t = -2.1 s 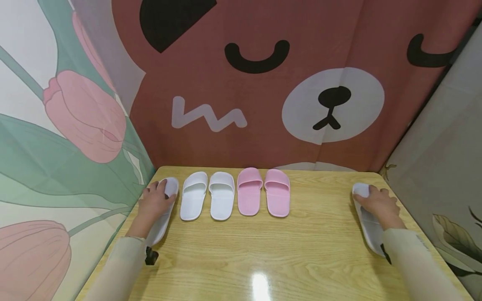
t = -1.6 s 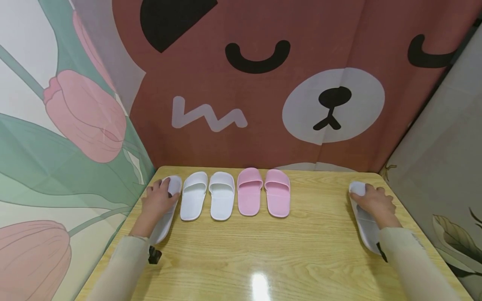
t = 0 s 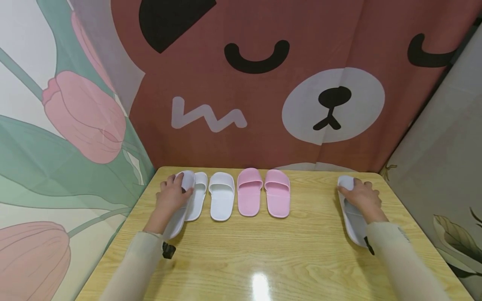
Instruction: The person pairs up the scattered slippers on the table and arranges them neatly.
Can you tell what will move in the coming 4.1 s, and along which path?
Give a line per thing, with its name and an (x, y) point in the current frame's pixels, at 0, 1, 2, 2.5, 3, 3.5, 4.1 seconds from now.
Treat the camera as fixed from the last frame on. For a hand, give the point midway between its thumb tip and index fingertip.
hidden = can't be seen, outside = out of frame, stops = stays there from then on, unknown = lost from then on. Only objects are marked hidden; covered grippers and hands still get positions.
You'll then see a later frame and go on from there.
light gray slipper: (178, 205) (188, 203) (199, 201) (205, 200) (211, 199) (218, 199) (227, 198)
light gray slipper: (353, 212) (348, 211) (344, 210) (341, 209) (339, 208) (337, 207) (336, 206)
left hand: (188, 181) (197, 180) (210, 178) (216, 178) (222, 177) (229, 176) (239, 177)
right hand: (351, 183) (345, 183) (342, 182) (340, 182) (337, 182) (335, 181) (334, 180)

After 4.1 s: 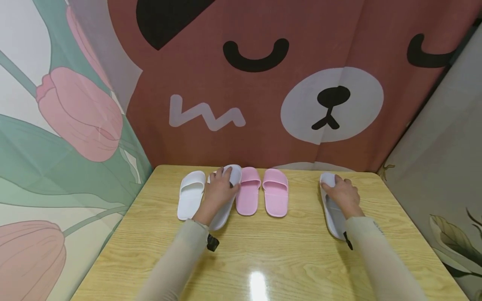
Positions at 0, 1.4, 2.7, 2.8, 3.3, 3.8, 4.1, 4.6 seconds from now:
light gray slipper: (225, 197) (243, 196) (264, 199) (265, 199) (270, 200) (277, 201) (283, 201) (288, 202)
left hand: (237, 176) (255, 174) (276, 178) (277, 178) (283, 179) (289, 180) (295, 181) (301, 181)

